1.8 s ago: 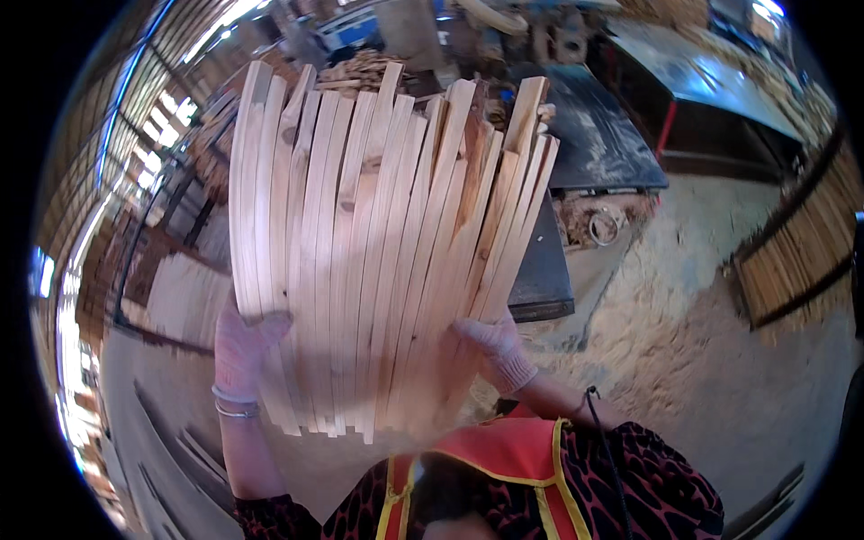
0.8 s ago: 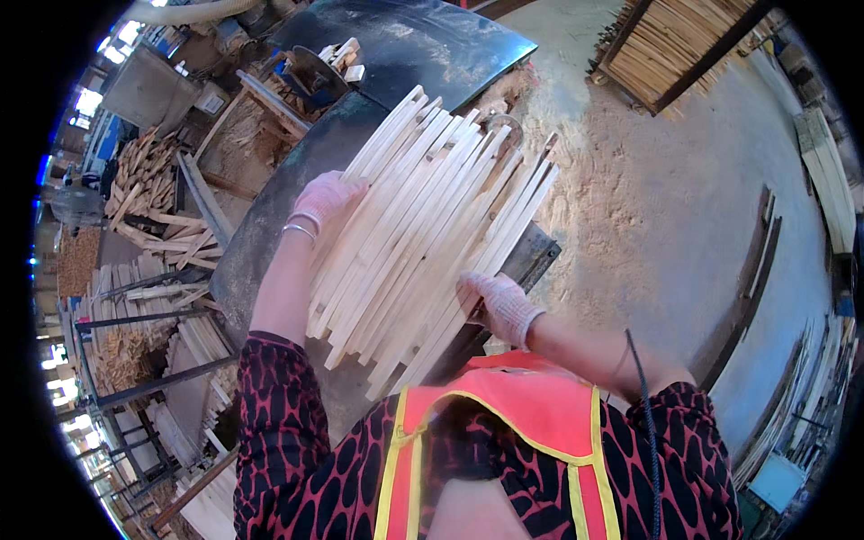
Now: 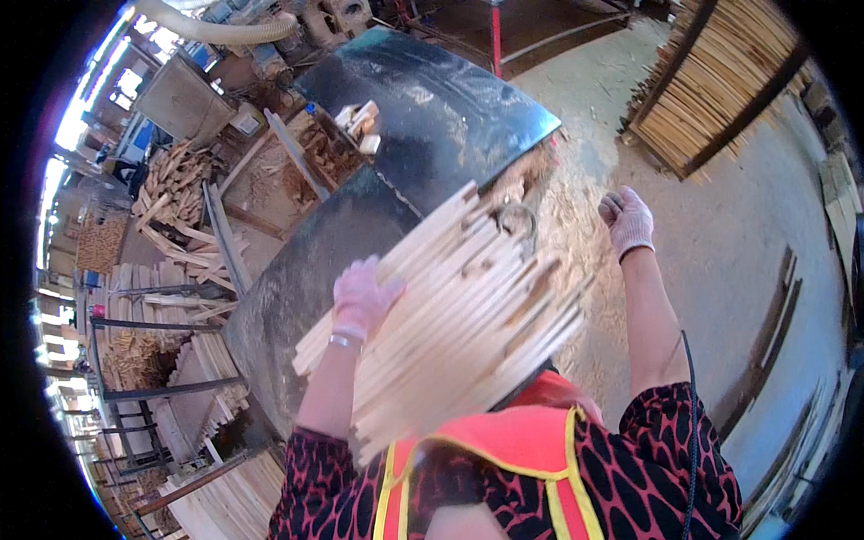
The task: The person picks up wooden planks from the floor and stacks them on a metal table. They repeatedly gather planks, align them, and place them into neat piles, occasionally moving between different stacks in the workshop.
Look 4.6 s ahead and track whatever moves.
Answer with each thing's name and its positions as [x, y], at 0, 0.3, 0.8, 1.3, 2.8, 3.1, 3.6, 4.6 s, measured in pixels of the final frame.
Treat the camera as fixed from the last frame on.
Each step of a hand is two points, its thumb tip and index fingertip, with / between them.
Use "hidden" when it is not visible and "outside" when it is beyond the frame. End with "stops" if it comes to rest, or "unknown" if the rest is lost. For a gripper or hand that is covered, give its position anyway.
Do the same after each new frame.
bundle of pale wooden slats: [445, 317] [442, 329] [443, 315] [440, 315] [432, 335] [431, 346] [431, 338] [429, 334]
left hand: [400, 285]/[373, 261] [392, 305]/[364, 277] [401, 309]/[366, 279] [393, 306]/[370, 282] [348, 444]/[333, 430] [376, 455]/[361, 437] [387, 445]/[372, 431] [335, 401]/[316, 389]
right hand: [617, 185]/[618, 190] [566, 122]/[564, 129] [536, 107]/[531, 116] [545, 109]/[545, 105] [552, 267]/[566, 238] [547, 282]/[547, 256] [560, 270]/[553, 234] [436, 443]/[410, 421]

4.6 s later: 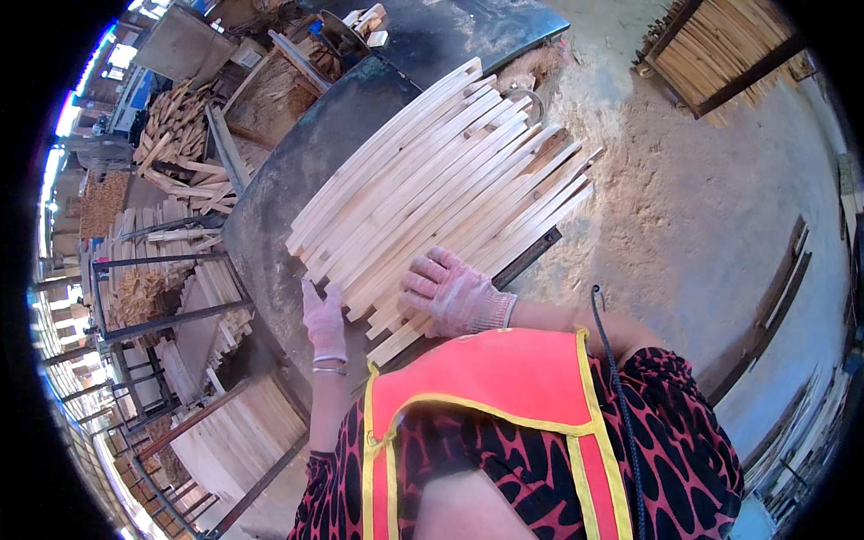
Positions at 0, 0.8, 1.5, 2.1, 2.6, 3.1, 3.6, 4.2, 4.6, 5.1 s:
bundle of pale wooden slats: [432, 209] [405, 186] [343, 119] [314, 85] [302, 70] [306, 57] [325, 86] [390, 172] [424, 217] [418, 207]
dark metal sliding saw table: [365, 223] [352, 209] [315, 146] [298, 106] [289, 91] [286, 80] [299, 104] [337, 179] [348, 213] [332, 233]
left hand: [331, 287]/[313, 278] [326, 197]/[312, 181] [293, 131]/[283, 117] [272, 96]/[267, 89] [261, 83]/[257, 76] [258, 82]/[255, 77] [271, 113]/[265, 106] [306, 182]/[291, 168] [353, 197]/[334, 188] [350, 205]/[335, 198]
right hand: [435, 328]/[407, 298] [423, 294]/[402, 270] [347, 186]/[334, 168] [307, 132]/[299, 119] [288, 108]/[283, 98] [291, 106]/[286, 95] [320, 144]/[312, 132] [468, 225]/[464, 223] [545, 239]/[548, 255] [525, 226]/[544, 226]

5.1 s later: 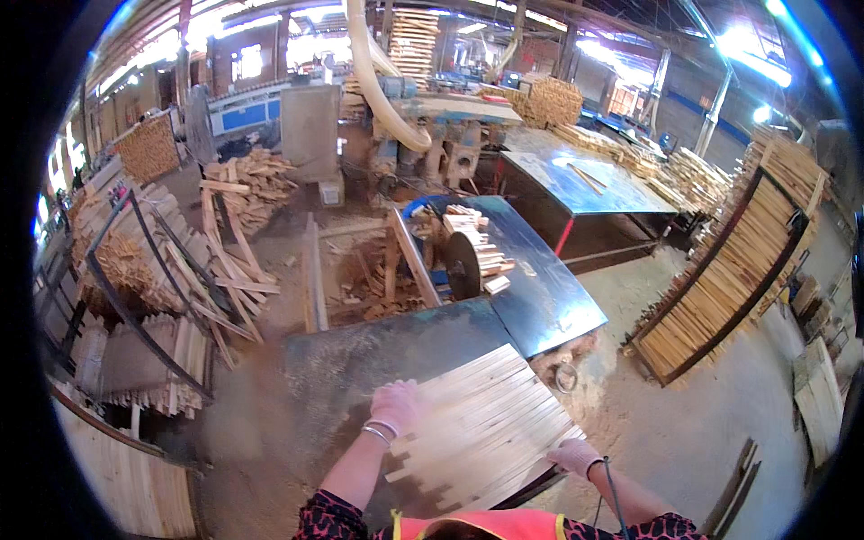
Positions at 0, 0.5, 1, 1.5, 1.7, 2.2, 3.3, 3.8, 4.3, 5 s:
bundle of pale wooden slats: [479, 425] [413, 423] [416, 429] [397, 293] [420, 388] [415, 427] stops
brownish wooden slat: hidden hidden hidden hidden hidden hidden [370, 403] [493, 364] [530, 411] [509, 401]
left hand: [425, 401]/[408, 388] [369, 468]/[352, 458] [361, 424]/[347, 419] [338, 337]/[287, 302] [364, 405]/[330, 371] [337, 454]/[324, 432] [396, 461]/[364, 436] [353, 420]/[326, 405] [358, 449]/[339, 441] [409, 449]/[398, 443]
right hand: [548, 457]/[558, 460] [460, 370]/[464, 366] [445, 376]/[461, 375] [490, 256]/[490, 234] [495, 348]/[501, 318] [507, 416]/[495, 397] [369, 346]/[345, 324] [487, 367]/[481, 367] [521, 410]/[519, 402] [507, 403]/[498, 397]

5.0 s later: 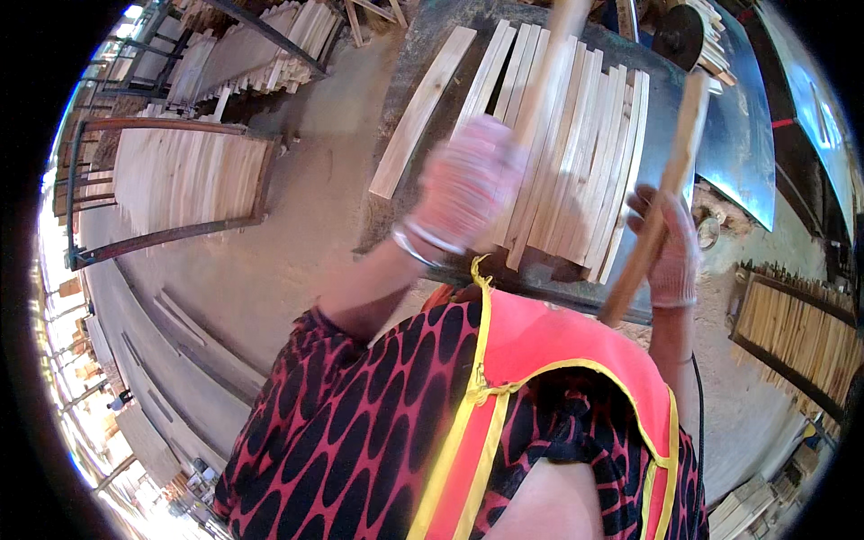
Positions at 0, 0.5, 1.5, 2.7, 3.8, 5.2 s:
dark metal sliding saw table: [533, 148] [533, 148] [533, 148] [533, 148] [533, 148] [549, 122]
brownish wooden slat: [667, 200] [681, 222] [682, 224] [670, 175] [641, 168] [703, 177]
pale wooden slat: [540, 94] [664, 218] [665, 218] [651, 173] [580, 138] [636, 48]
pale wooden slat: hidden hidden [619, 135] [592, 146] [564, 128] [639, 41]
left hand: [520, 163]/[512, 147] [474, 167]/[475, 138] [510, 85]/[528, 69] [583, 164]/[591, 149] [569, 191]/[548, 123] [612, 40]/[612, 24]
right hand: [666, 200]/[657, 185] [666, 216]/[670, 203] [673, 220]/[667, 207] [660, 169]/[652, 153] [646, 146]/[628, 140] [697, 203]/[701, 183]

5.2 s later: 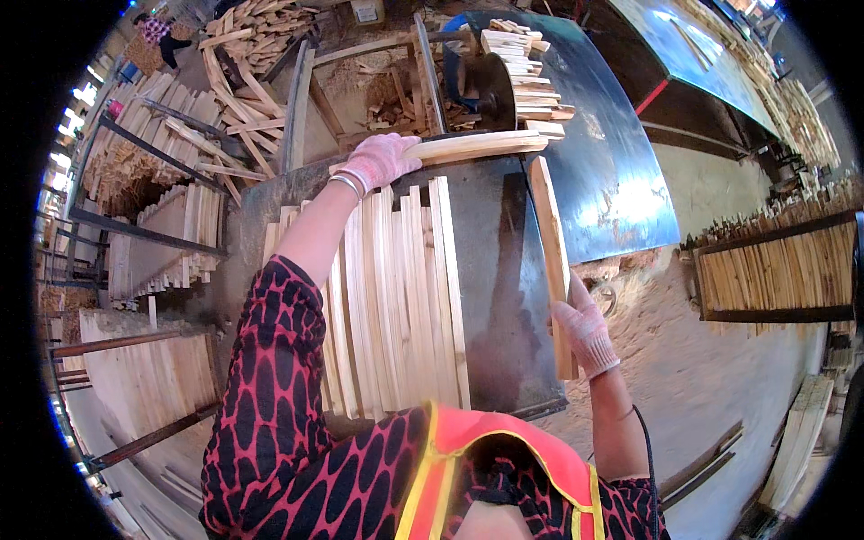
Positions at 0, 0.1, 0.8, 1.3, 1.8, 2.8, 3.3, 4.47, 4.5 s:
bundle of pale wooden slats: [385, 297] [385, 297] [385, 297] [385, 297] [375, 243] [398, 252] [401, 240] [402, 248] [405, 247]
dark metal sliding saw table: [398, 277] [397, 272] [400, 235] [389, 242] stops
brownish wooden slat: [556, 267] [552, 254] [561, 214] [520, 211] [493, 221] [504, 232] [486, 230] [468, 193] [472, 192]
pale wooden slat: [445, 153] [441, 147] [375, 87] [218, 260] [289, 287] [326, 264] hidden hidden hidden
pale wooden slat: [445, 143] [441, 138] [373, 77] [210, 259] [278, 288] [310, 272] hidden hidden hidden
left hand: [416, 164]/[414, 140] [416, 155]/[414, 132] [359, 95]/[350, 75] [227, 268]/[213, 258] [288, 305]/[271, 285] [322, 292]/[288, 277] [349, 292]/[310, 269] [356, 264]/[331, 254] [357, 264]/[330, 253]
right hand: [555, 305]/[559, 270] [552, 290]/[558, 258] [553, 254]/[559, 226] [516, 258]/[522, 225] [491, 267]/[499, 229] [500, 285]/[514, 251] [495, 281]/[491, 255] [448, 264]/[451, 252] [447, 264]/[451, 253]

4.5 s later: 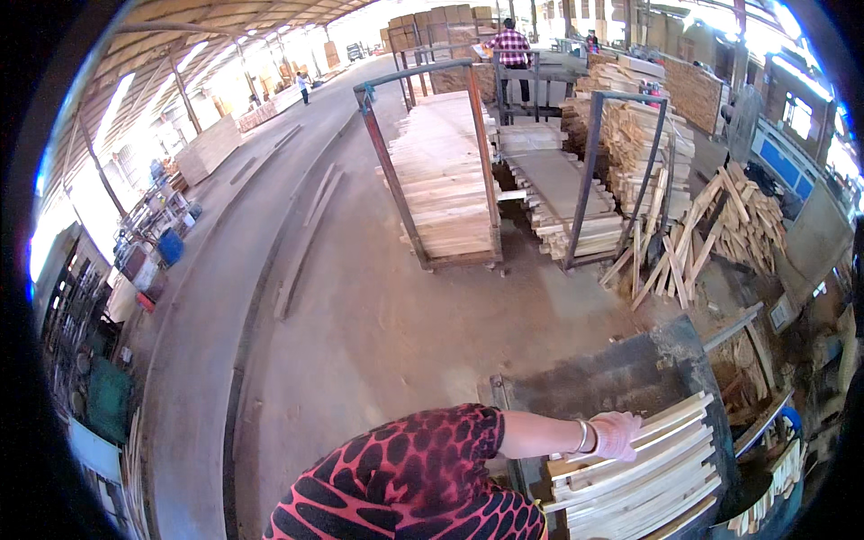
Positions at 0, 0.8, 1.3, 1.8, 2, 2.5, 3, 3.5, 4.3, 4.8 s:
brownish wooden slat: [682, 518] [637, 538] [636, 537] [643, 525] [641, 525] outside hidden hidden hidden hidden
left hand: [629, 452]/[629, 421] [622, 437]/[620, 402] [607, 474]/[640, 429] [613, 425]/[642, 404] [586, 390]/[613, 365] [615, 458]/[646, 445] unknown
right hand: [627, 517]/[632, 515] outside outside/[630, 538] [608, 531]/[614, 533] [608, 529]/[628, 530] outside unknown

